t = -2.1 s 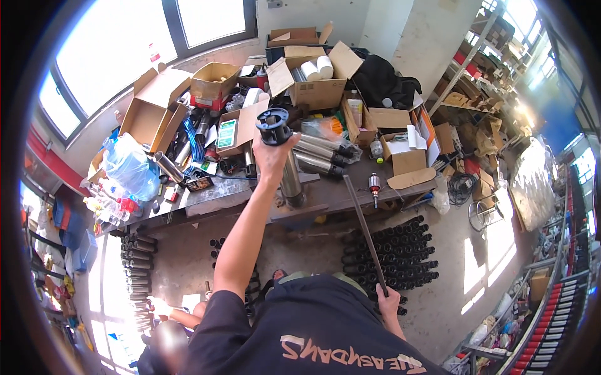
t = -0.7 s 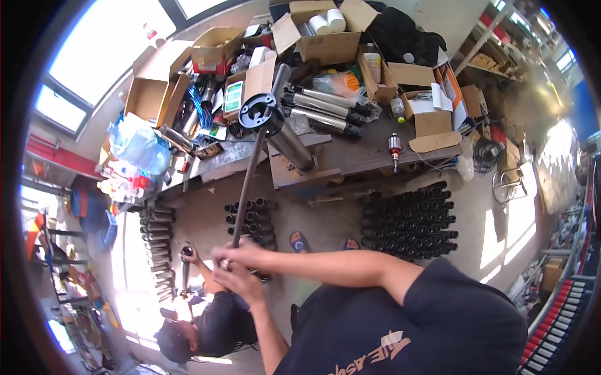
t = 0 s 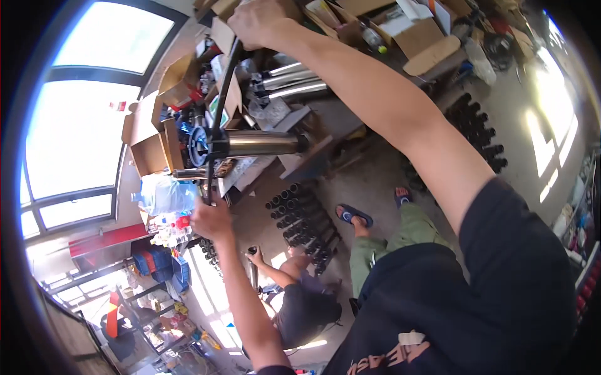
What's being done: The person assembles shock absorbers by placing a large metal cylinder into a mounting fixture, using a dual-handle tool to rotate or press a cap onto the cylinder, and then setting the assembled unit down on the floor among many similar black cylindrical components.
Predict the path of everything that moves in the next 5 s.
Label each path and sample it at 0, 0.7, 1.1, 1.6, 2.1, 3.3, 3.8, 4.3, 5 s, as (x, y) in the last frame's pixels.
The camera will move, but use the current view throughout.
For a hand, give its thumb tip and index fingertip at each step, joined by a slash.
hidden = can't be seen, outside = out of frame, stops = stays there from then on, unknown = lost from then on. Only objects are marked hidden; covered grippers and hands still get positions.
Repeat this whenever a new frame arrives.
steel cylinder with black end caps: (254, 143) (249, 159) (272, 143) (258, 141) (252, 153) (266, 135) (258, 166) (252, 187) (275, 194)
long metal bar: (217, 117) (219, 183) (251, 153) (229, 148) (223, 122) (265, 98) (397, 92) (383, 102) (385, 98)
left hand: (211, 193)/(206, 201) (165, 116)/(172, 109) (225, 104)/(214, 91) (235, 221)/(227, 214) (200, 180)/(191, 184) (229, 137)/(251, 121) (225, 206)/(256, 161) (217, 219)/(249, 192) (240, 217)/(267, 192)
right hand: (251, 40)/(251, 31) (269, 252)/(285, 258) (236, 239)/(239, 244) (227, 57)/(224, 54) (277, 35)/(282, 24) (346, 43)/(353, 38) (427, 153)/(435, 166) (396, 144)/(401, 152) (399, 143)/(408, 158)

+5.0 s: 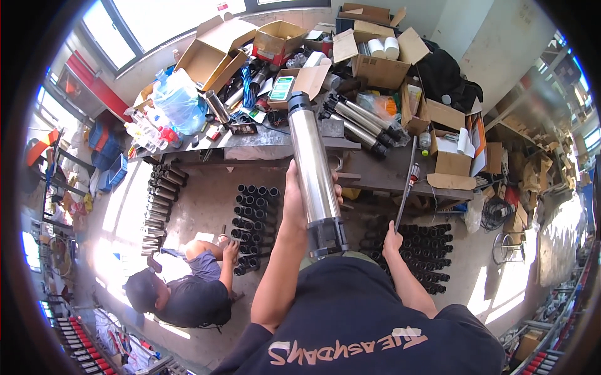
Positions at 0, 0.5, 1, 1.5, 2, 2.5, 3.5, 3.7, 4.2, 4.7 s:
steel cylinder with black end caps: (314, 173) (326, 185) (323, 139) (328, 124) (328, 122) (333, 118) (326, 154) (325, 167) (301, 160) (288, 162)
long metal bar: (408, 186) (400, 189) (391, 159) (405, 138) (371, 107) (367, 106) (404, 178) (401, 184) (395, 185) (395, 185)
left hand: (289, 162)/(327, 166) (316, 175)/(339, 179) (318, 124)/(334, 134) (320, 116)/(333, 119) (319, 113)/(334, 115) (324, 110)/(334, 111) (305, 147)/(340, 152) (305, 154)/(335, 165) (268, 162)/(306, 151) (264, 164)/(299, 158)
right hand: (391, 221)/(388, 236) (397, 246)/(397, 259) (423, 223)/(428, 231) (451, 178)/(458, 183) (439, 118)/(438, 125) (428, 118)/(428, 127) (391, 209)/(387, 219) (389, 205)/(384, 211) (397, 240)/(395, 245) (392, 241)/(392, 246)

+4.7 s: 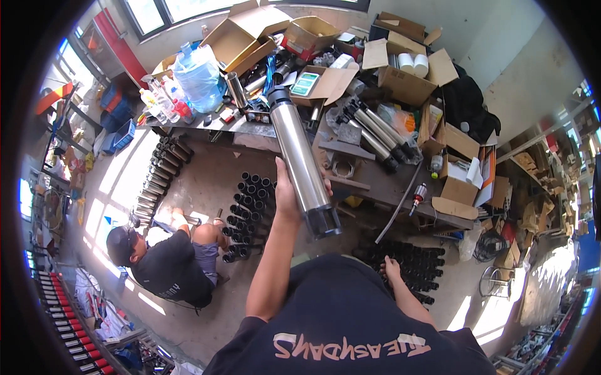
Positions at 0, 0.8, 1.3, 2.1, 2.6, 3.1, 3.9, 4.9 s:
steel cylinder with black end caps: (301, 161) (293, 152) (282, 160) (282, 166) (277, 169) (283, 165) (279, 177) (278, 153)
left hand: (276, 159)/(314, 159) (274, 155)/(312, 154) (266, 159)/(288, 157) (256, 175)/(305, 174) (259, 161)/(289, 150) (270, 156)/(278, 152) (260, 168)/(289, 171) (258, 161)/(291, 157)
right hand: (386, 256)/(384, 260) (373, 261)/(374, 263) (370, 253)/(371, 257) (367, 253)/(368, 255) (374, 267)/(377, 270) (369, 259)/(372, 261) (373, 264)/(377, 266) (370, 255)/(373, 257)

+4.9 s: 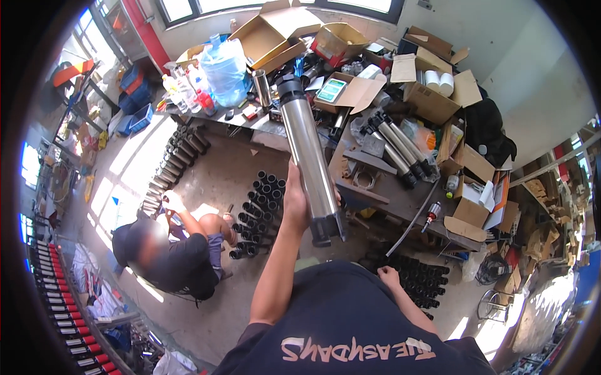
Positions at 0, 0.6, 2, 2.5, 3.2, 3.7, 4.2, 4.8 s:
steel cylinder with black end caps: (309, 159) (362, 242) (408, 352) (386, 330) (398, 316) (383, 282) (338, 263) hidden
left hand: (288, 165)/(320, 165) (336, 257)/(341, 231) unknown
right hand: (378, 268)/(380, 270) (373, 245)/(388, 220) (411, 358)/(414, 367) (387, 335)/(387, 340) (402, 314)/(407, 318) (383, 281)/(390, 281) (338, 267)/(344, 264) (381, 294)/(385, 295)

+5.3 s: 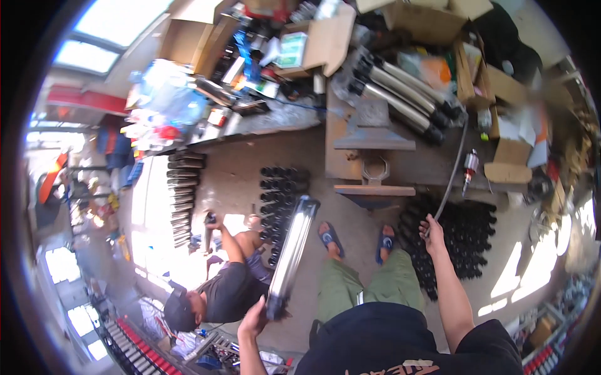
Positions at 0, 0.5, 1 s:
long metal bar: (453, 176) (467, 189) (461, 238)
steel cylinder with black end caps: (292, 255) (332, 168) (373, 126)
left hand: (266, 297)/(281, 294) (343, 168)/(311, 134) (385, 78)/(359, 65)
right hand: (431, 214)/(425, 218) (449, 233)/(444, 244) (441, 285)/(438, 293)

